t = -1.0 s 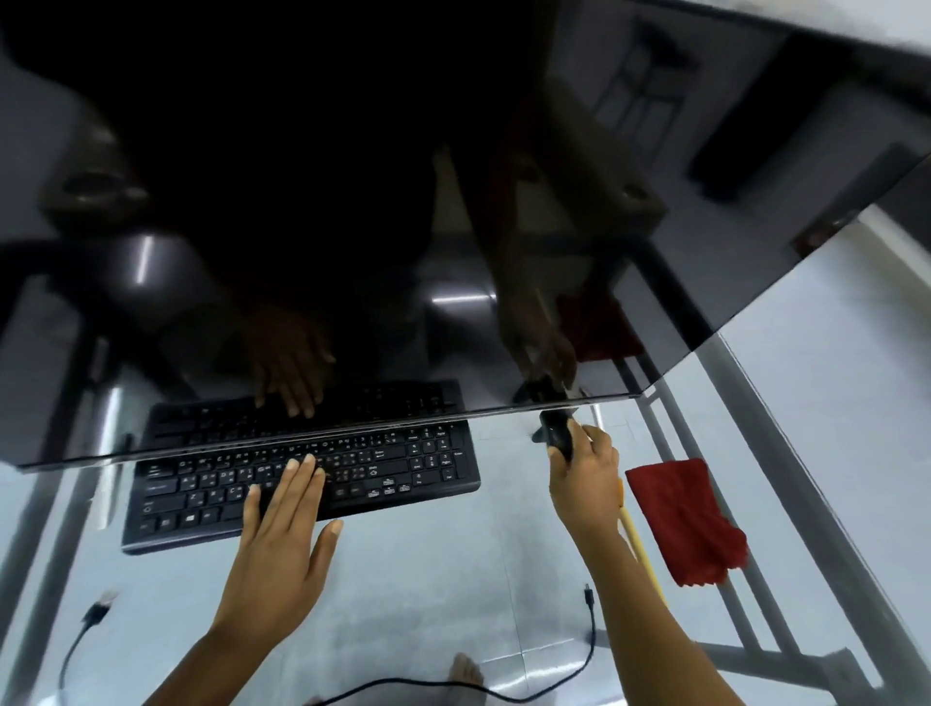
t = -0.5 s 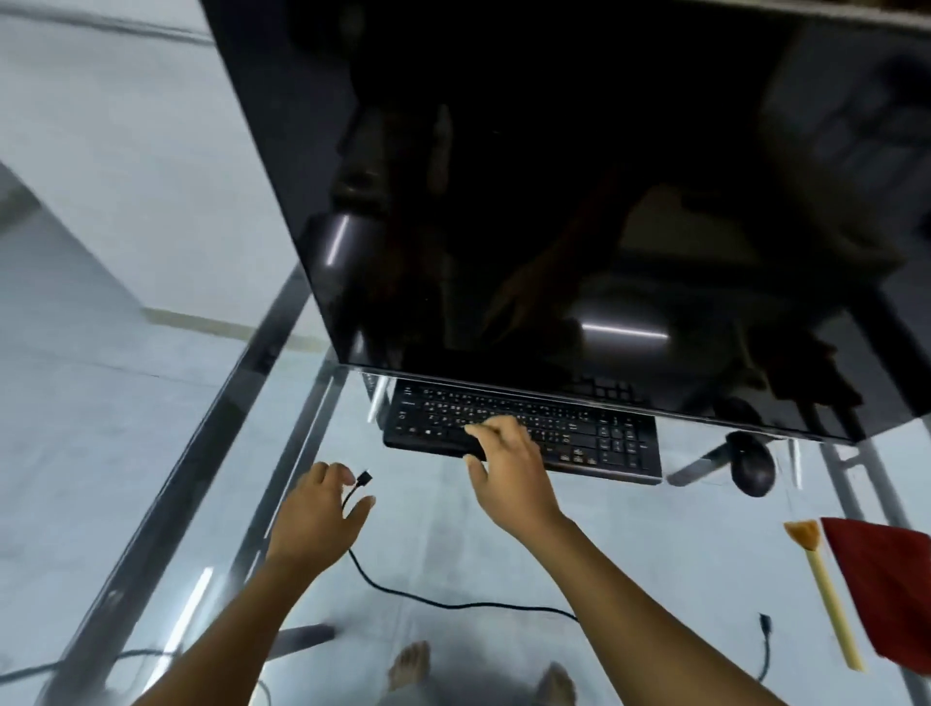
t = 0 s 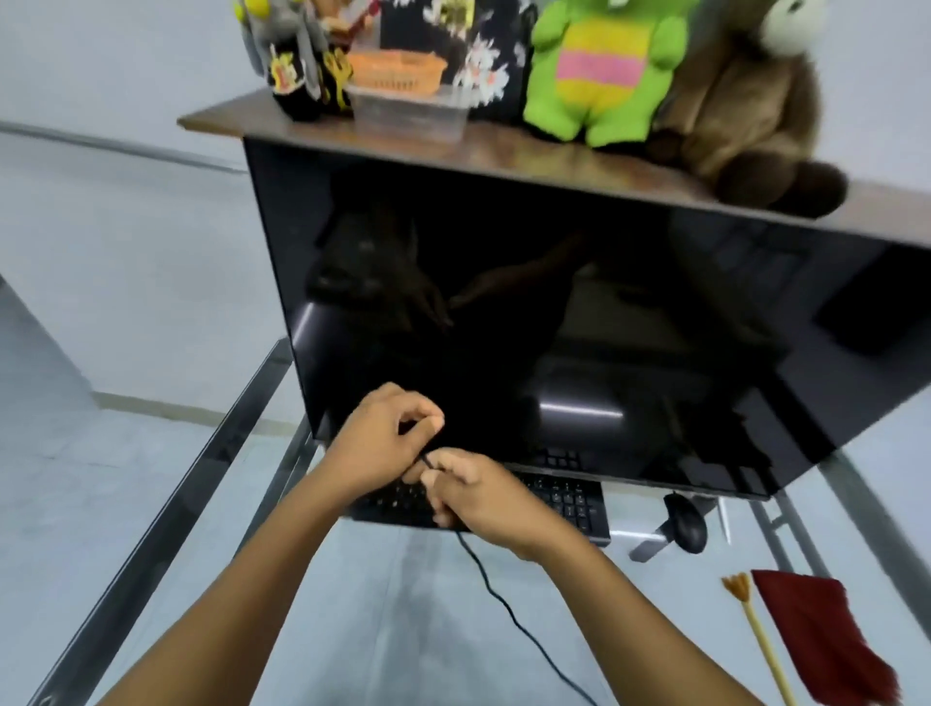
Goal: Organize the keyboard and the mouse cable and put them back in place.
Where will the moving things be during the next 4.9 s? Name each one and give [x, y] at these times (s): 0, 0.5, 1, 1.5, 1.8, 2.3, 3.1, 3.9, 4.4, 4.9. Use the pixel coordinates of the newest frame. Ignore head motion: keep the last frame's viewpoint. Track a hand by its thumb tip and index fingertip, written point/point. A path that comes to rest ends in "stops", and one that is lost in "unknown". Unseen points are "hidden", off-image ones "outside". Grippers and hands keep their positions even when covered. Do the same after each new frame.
black USB cable: [502, 600] [708, 544] [667, 415] [675, 298] [696, 380] [695, 390] [693, 404] [677, 420] [681, 521] [649, 512]
left hand: [437, 418]/[440, 426] [648, 319]/[658, 369] [647, 376]/[630, 423] [454, 72]/[512, 82] [639, 329]/[643, 406] [645, 273]/[622, 331] [651, 348]/[651, 370] [645, 394]/[645, 413] [660, 524]/[662, 531] [641, 516]/[644, 524]
right hand: [428, 473]/[411, 487] [650, 379]/[626, 400] [676, 391]/[656, 412] [626, 387]/[603, 409] [653, 335]/[653, 334] [620, 355]/[605, 368] [676, 318]/[664, 332] [683, 382]/[668, 415] [697, 525]/[695, 533] [658, 527]/[657, 515]

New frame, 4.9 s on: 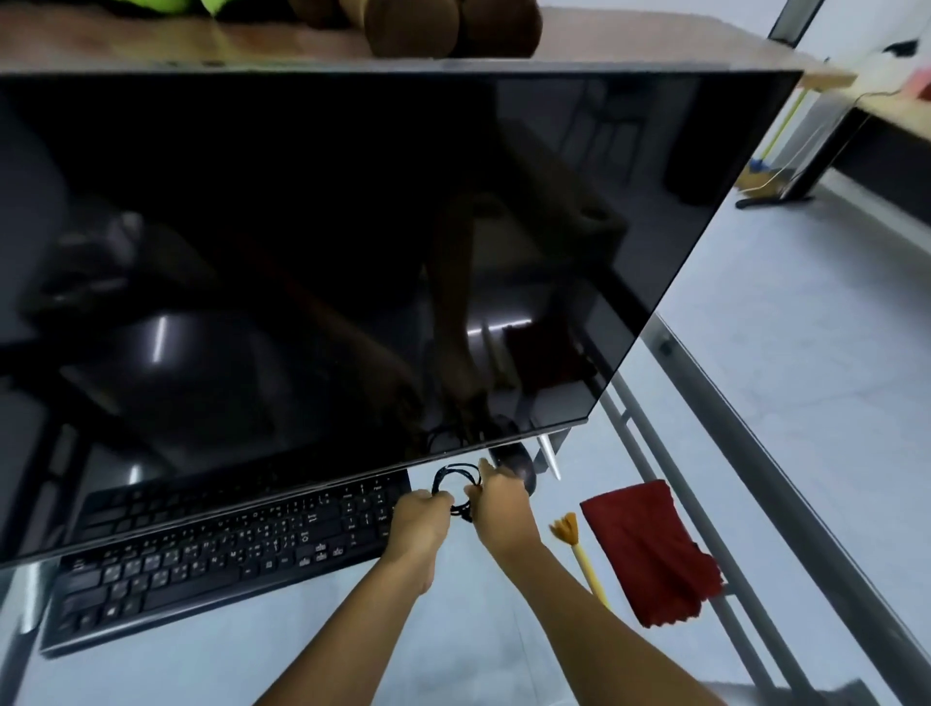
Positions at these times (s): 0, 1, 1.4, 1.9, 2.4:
small yellow brush: [583, 560] [600, 585] [636, 495] outside [615, 2]
dark red cloth: [650, 552] [650, 554] [731, 456] outside outside
left hand: [446, 499]/[449, 509] [593, 548]/[581, 560] [622, 458]/[615, 480] outside outside/[579, 26]
right hand: [478, 496]/[478, 480] [643, 509]/[658, 510] [694, 427]/[701, 420] outside outside

